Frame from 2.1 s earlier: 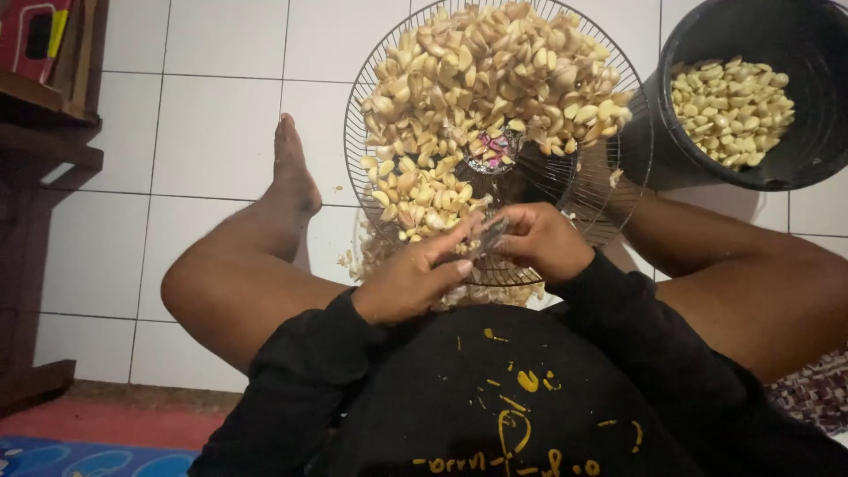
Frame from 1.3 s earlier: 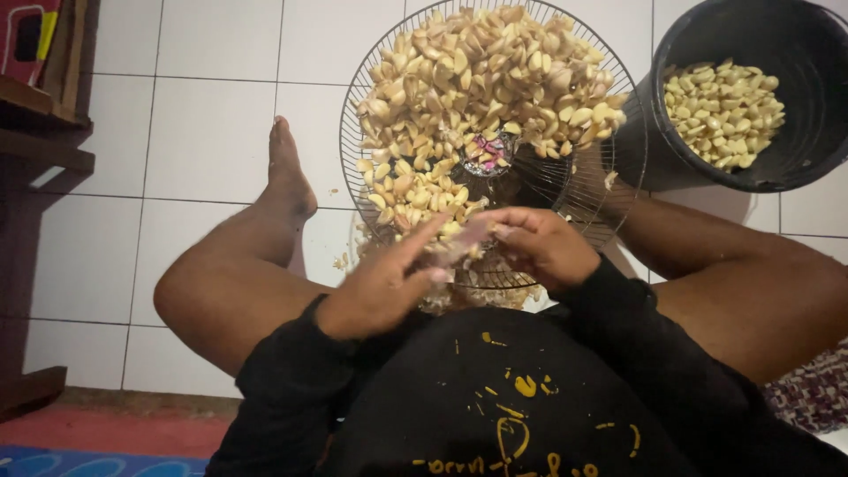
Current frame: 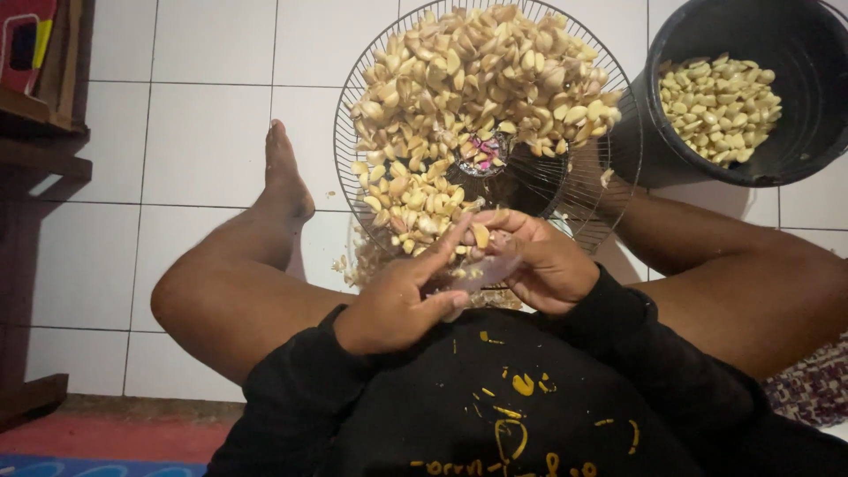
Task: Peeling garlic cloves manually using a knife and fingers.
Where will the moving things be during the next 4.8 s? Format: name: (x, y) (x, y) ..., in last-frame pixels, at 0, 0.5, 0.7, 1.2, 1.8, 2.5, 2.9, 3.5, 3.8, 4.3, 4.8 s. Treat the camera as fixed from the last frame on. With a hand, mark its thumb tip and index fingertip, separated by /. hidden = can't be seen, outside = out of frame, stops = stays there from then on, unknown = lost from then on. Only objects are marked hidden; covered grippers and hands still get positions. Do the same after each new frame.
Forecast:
small paring knife: (457, 277) (453, 260) (467, 258) (398, 297) (425, 323) (454, 249) (462, 267) (455, 273) (466, 263) (466, 262) (429, 293)
garlic clove: (480, 236) (486, 240) (512, 247) hidden hidden hidden hidden hidden hidden hidden hidden
garlic clove: hidden hidden hidden hidden (485, 229) (483, 242) (480, 231) (485, 238) (503, 243) (490, 248) hidden
left hand: (464, 301)/(465, 214) (460, 286)/(459, 215) (453, 287)/(465, 232) (399, 314)/(430, 277) (410, 324)/(442, 294) (443, 272)/(449, 219) (463, 295)/(470, 231) (455, 294)/(453, 209) (450, 291)/(469, 238) (446, 289)/(466, 241) (414, 310)/(443, 261)
right hand: (495, 244)/(481, 219) (493, 239)/(487, 223) (491, 252)/(491, 228) (488, 237)/(487, 229) (497, 235)/(486, 220) (497, 240)/(482, 221) (492, 239)/(490, 219) (488, 250)/(476, 221) (490, 252)/(487, 234) (473, 281)/(465, 223) (530, 214)/(509, 201)

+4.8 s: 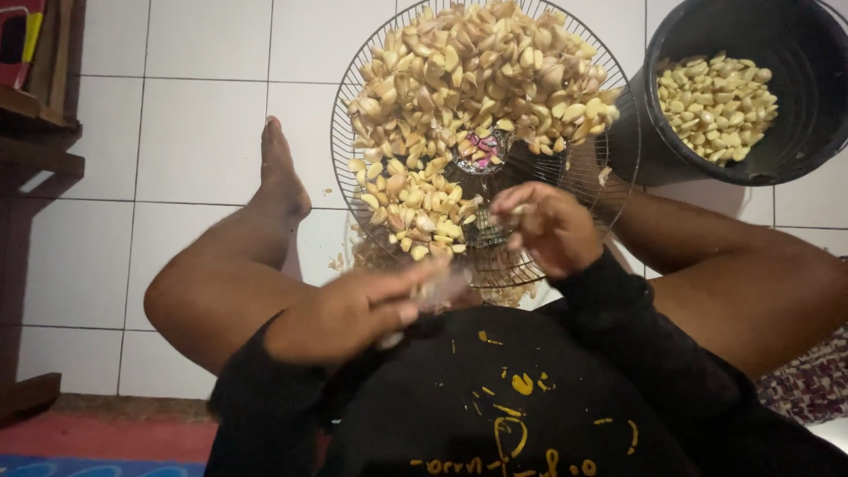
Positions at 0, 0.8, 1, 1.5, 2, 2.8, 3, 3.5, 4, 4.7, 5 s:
small paring knife: (427, 294) (446, 267) (453, 262) (406, 232) (422, 236) (440, 245) (440, 238) (425, 289) (426, 292) (459, 272) (461, 264)
garlic clove: hidden hidden hidden hidden (476, 209) (472, 248) (467, 246) hidden hidden hidden hidden
garlic clove: hidden hidden hidden hidden hidden hidden hidden hidden (473, 218) (468, 244) (477, 240)
left hand: (411, 312)/(441, 263) (439, 283)/(436, 212) (447, 282)/(459, 244) (435, 263)/(403, 194) (423, 250)/(395, 195) (431, 266)/(440, 227) (428, 266)/(431, 218) (412, 301)/(425, 288) (397, 311)/(441, 278) (454, 293)/(460, 214) (458, 282)/(465, 230)
right hand: (527, 214)/(506, 201) (477, 221)/(465, 215) (480, 230)/(461, 223) (481, 198)/(481, 187) (481, 209)/(481, 209) (473, 224)/(463, 235) (477, 226)/(458, 236) (500, 192)/(498, 190) (482, 225)/(482, 219) (480, 228)/(468, 218) (472, 241)/(462, 231)

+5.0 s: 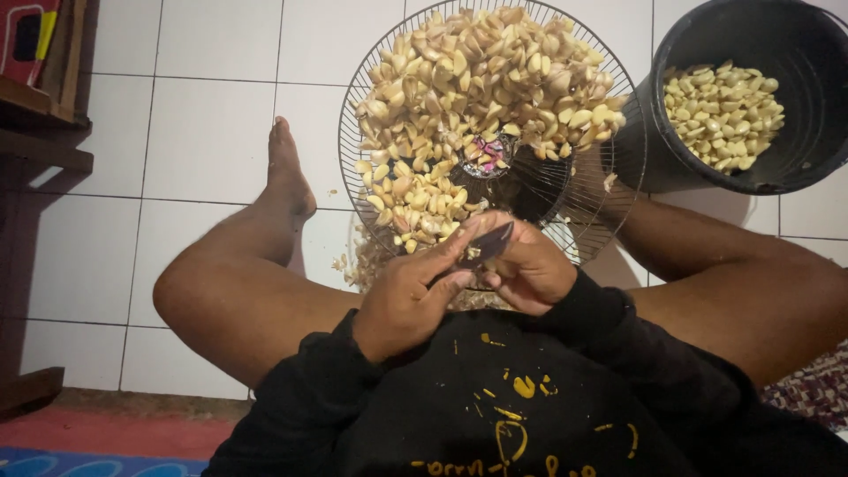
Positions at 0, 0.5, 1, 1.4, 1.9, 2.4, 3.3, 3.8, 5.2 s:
small paring knife: (466, 260) (463, 242) (457, 271) (467, 270) (460, 249) (370, 294) (459, 274) (456, 251) (437, 262)
garlic clove: (482, 236) (495, 237) (495, 248) (490, 262) (493, 236) hidden hidden hidden hidden
garlic clove: hidden hidden hidden hidden hidden hidden (495, 244) (477, 239) (489, 238)
left hand: (463, 278)/(472, 225) (450, 271)/(457, 222) (451, 291)/(460, 239) (447, 297)/(468, 248) (442, 284)/(454, 232) (379, 322)/(355, 292) (443, 300)/(468, 249) (444, 280)/(452, 222) (422, 292)/(443, 234)
right hand: (478, 237)/(468, 226) (470, 244)/(470, 233) (483, 264)/(464, 231) (493, 230)/(486, 221) (471, 251)/(474, 232) (469, 245)/(469, 231) (485, 261)/(481, 243) (483, 237)/(476, 234) (489, 238)/(484, 217)

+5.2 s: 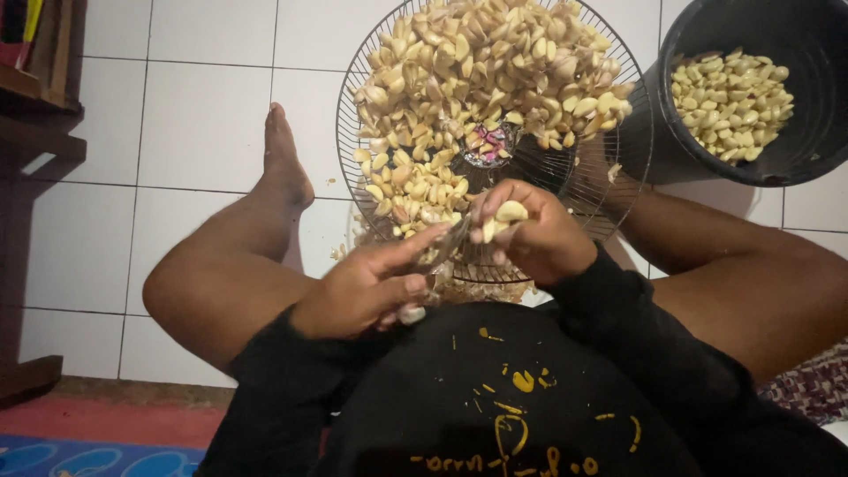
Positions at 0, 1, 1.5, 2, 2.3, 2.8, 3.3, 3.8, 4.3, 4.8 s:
small paring knife: (437, 254) (446, 262) (452, 247) (406, 249) (395, 225) (456, 245) (408, 213) (447, 237) (396, 200) (394, 199)
garlic clove: (490, 231) (469, 230) (475, 238) hidden hidden hidden hidden hidden hidden hidden
garlic clove: hidden hidden hidden hidden (460, 184) (470, 212) hidden hidden hidden hidden
handful of peeled garlic cloves: (511, 212) (510, 231) (512, 236) (506, 237) (502, 237) (497, 237) (485, 174) (487, 224) (542, 191) (797, 53)
left hand: (422, 284)/(444, 225) (439, 285)/(449, 210) (442, 273)/(453, 222) (426, 279)/(412, 263) (420, 247)/(404, 192) (445, 263)/(456, 208) (405, 236)/(392, 182) (441, 264)/(439, 201) (404, 225)/(393, 169) (399, 230)/(393, 169)
right hand: (490, 230)/(486, 209) (471, 246)/(484, 236) (476, 247)/(492, 243) (507, 161)/(502, 164) (457, 192)/(463, 190) (481, 215)/(464, 203) (460, 191)/(464, 178) (471, 200)/(462, 197) (555, 171)/(529, 172) (799, 48)/(838, 18)

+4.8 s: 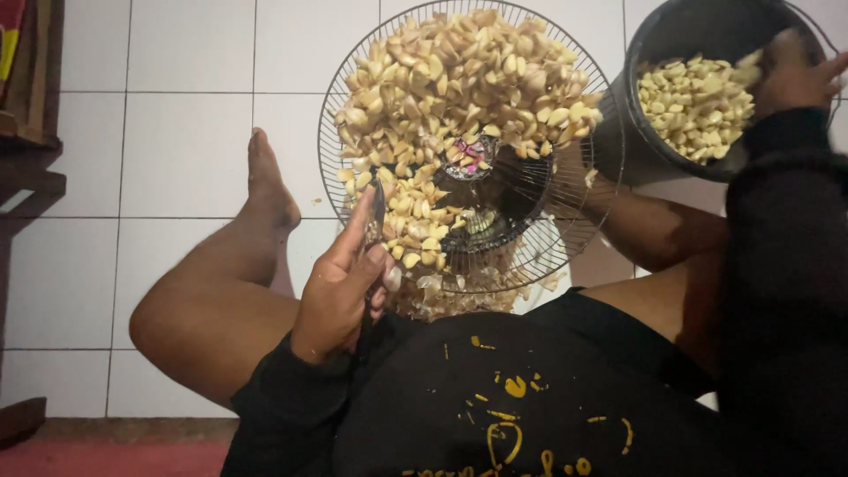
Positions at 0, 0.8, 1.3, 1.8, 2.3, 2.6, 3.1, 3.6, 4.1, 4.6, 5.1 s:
small paring knife: (376, 223) (427, 254) (443, 266) (424, 258) (443, 284) (447, 262) (445, 280) (445, 279) (430, 265) (400, 365) (373, 357)
garlic clove: hidden (455, 219) (457, 244) (456, 263) (467, 245) (467, 257) (478, 263) (468, 262) (471, 241) (488, 234) hidden
left hand: (382, 253)/(373, 194) (414, 283)/(416, 222) (435, 290)/(437, 243) (424, 283)/(419, 219) (449, 301)/(455, 250) (430, 287)/(436, 238) (437, 303)/(445, 248) (430, 308)/(444, 258) (416, 290)/(412, 232) (410, 410)/(429, 324) (373, 407)/(395, 293)
right hand: (750, 59)/(782, 31) (460, 217)/(459, 208) (458, 250)/(456, 243) (460, 276)/(441, 247) (474, 263)/(459, 227) (471, 265)/(460, 234) (477, 265)/(477, 245) (469, 285)/(465, 254) (485, 237)/(452, 237) (497, 237)/(483, 226) (466, 211)/(464, 206)

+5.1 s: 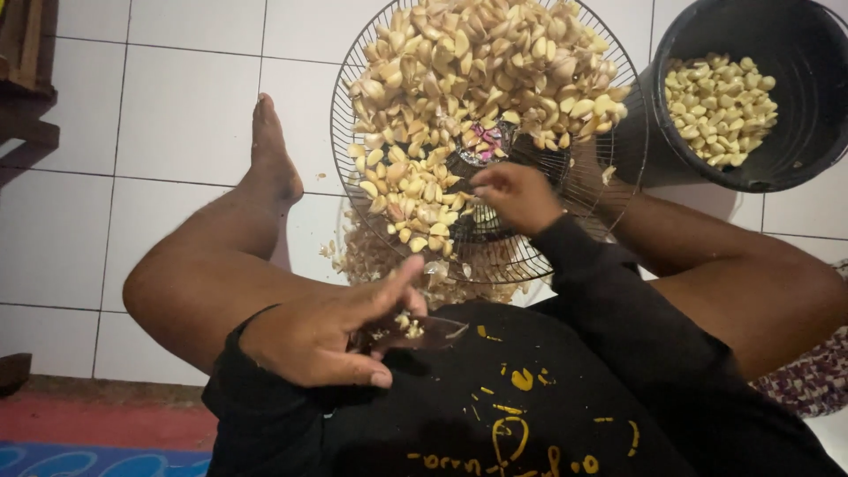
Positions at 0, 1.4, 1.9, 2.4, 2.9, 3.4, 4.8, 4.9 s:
small paring knife: (391, 331) (456, 249) (466, 252) (464, 243) (455, 258) (471, 239) (375, 287) (383, 282)
garlic clove: hidden (479, 211) (477, 224) (491, 231) (472, 229) (484, 232) hidden hidden
left hand: (387, 381)/(419, 267) (457, 268)/(459, 200) (461, 279)/(468, 229) (447, 268)/(462, 224) (463, 277)/(441, 190) (454, 266)/(461, 219) (373, 316)/(377, 255) (379, 316)/(406, 260)
right hand: (482, 195)/(479, 189) (484, 207)/(471, 208) (481, 217)/(469, 224) (468, 237)/(476, 208) (485, 239)/(473, 213) (482, 236)/(472, 215) (480, 197)/(477, 189) (462, 210)/(460, 201)

